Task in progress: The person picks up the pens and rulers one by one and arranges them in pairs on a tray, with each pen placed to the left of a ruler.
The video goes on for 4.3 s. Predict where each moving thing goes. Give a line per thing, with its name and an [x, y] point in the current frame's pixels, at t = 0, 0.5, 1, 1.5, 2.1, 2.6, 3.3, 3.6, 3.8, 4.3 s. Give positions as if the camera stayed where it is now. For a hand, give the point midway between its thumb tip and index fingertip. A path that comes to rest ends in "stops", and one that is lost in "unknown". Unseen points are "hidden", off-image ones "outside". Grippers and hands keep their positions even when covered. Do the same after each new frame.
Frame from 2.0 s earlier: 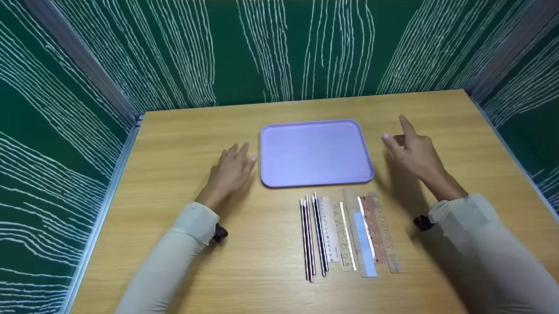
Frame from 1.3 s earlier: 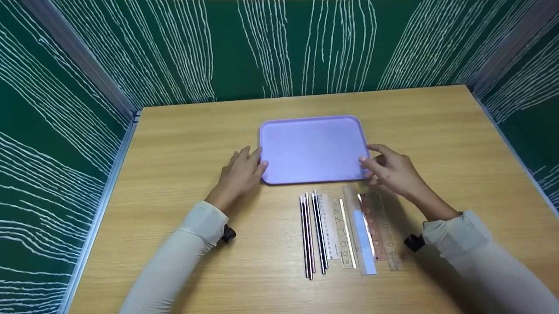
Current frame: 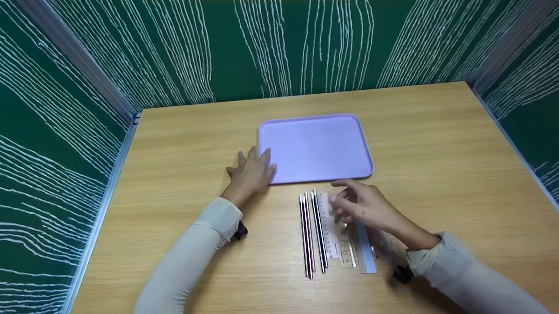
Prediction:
right hand: [341, 190] [333, 198] [332, 201] [328, 204] [326, 213] [328, 217] stops

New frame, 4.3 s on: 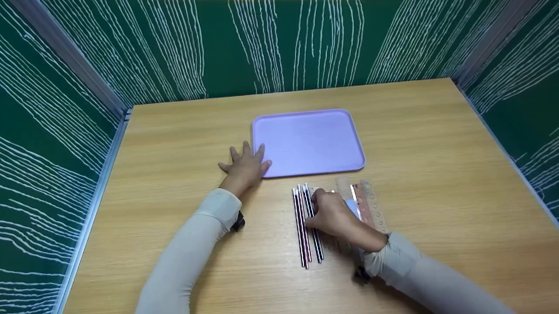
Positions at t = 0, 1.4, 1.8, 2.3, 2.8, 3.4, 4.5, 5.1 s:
dark blue striped pencil: [314, 222] [316, 218] [316, 216] [315, 211] [313, 207] [308, 199] [297, 181] [292, 177]
right hand: [321, 211] [322, 208] [322, 203] [320, 198] [319, 197] [315, 190] [305, 173] [300, 167]

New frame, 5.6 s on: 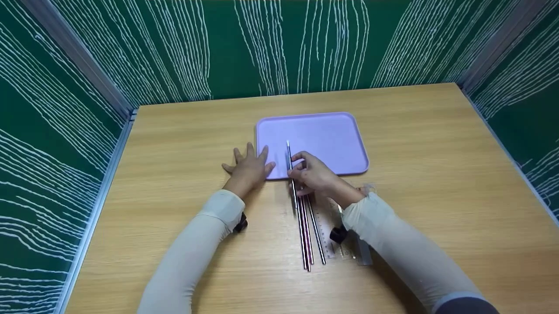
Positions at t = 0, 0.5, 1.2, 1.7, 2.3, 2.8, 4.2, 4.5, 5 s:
dark blue striped pencil: [292, 174] [291, 169] [288, 159] [285, 155] [282, 154] [280, 152] [276, 151] stops
right hand: [299, 166] [299, 160] [296, 149] [293, 146] [290, 143] [289, 141] [287, 147] stops

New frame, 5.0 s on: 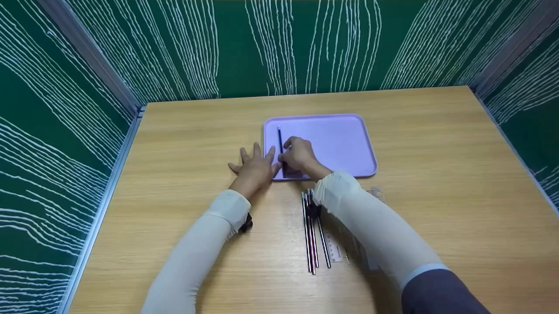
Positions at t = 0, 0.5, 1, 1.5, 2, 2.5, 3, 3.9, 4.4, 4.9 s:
clear plastic stencil ruler: [377, 192] [377, 192] [377, 192] [377, 192] [377, 192] [377, 192] [377, 192] [377, 192] [377, 192] [399, 244]
right hand: [293, 151] [295, 151] [305, 147] [330, 146] [349, 153] [374, 160] [389, 169] [394, 183] [395, 190] [394, 195]

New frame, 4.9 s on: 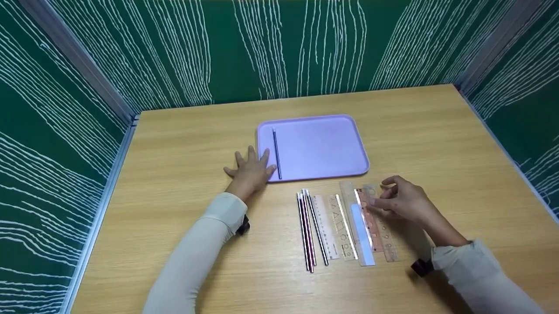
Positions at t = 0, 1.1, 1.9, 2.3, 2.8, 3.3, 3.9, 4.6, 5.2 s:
right hand: [386, 191] [383, 201] [386, 200] [388, 201] [390, 198] [391, 201] [391, 203] [391, 206] [390, 200]

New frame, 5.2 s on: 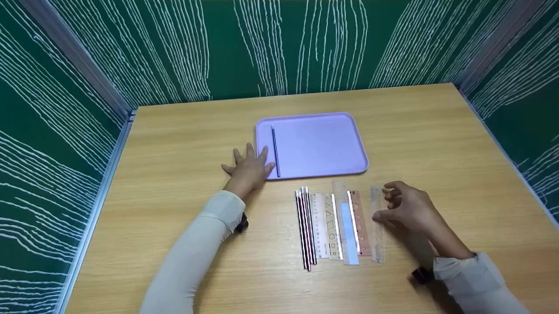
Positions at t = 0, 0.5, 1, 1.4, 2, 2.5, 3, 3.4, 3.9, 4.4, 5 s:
clear plastic stencil ruler: [377, 224] [376, 224] [375, 223] [376, 222] [378, 221] [378, 219] [377, 216] [375, 215] [371, 210] [363, 201] [347, 182]
right hand: [389, 199] [384, 201] [383, 202] [384, 204] [386, 201] [387, 200] [389, 197] [387, 192] [383, 190] [374, 183] [357, 168]

